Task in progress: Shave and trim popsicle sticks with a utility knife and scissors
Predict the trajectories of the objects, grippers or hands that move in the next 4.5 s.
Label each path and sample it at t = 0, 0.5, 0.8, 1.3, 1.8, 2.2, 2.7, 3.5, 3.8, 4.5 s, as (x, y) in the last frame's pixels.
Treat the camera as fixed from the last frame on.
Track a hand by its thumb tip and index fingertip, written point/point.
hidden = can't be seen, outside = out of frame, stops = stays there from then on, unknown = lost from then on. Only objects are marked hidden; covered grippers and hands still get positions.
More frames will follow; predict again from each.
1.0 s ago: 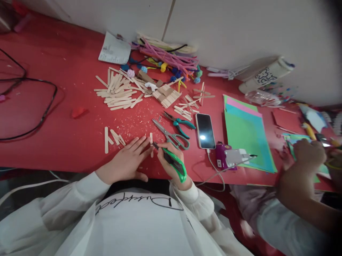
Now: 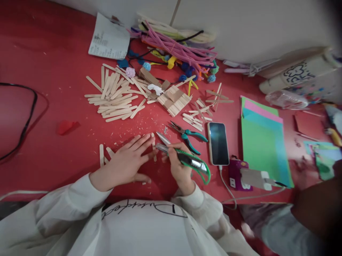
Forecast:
green utility knife: (187, 160) (193, 157) (207, 182) (217, 173) (195, 159) (192, 143) (186, 152) (182, 155) (179, 158) (176, 158)
left hand: (150, 182)/(157, 152) (149, 174)/(156, 154) (148, 147)/(151, 136) (152, 143)/(153, 134) (147, 160)/(148, 141) (141, 172)/(155, 150) (141, 174)/(154, 150) (140, 174)/(155, 150) (138, 173)/(155, 150) (141, 173)/(156, 150)
right hand: (168, 149)/(166, 149) (177, 146)/(174, 146) (192, 162)/(189, 159) (194, 156)/(189, 152) (173, 147)/(174, 143) (163, 142)/(162, 136) (165, 145)/(162, 143) (161, 145)/(158, 145) (159, 146)/(156, 148) (156, 147)/(156, 150)

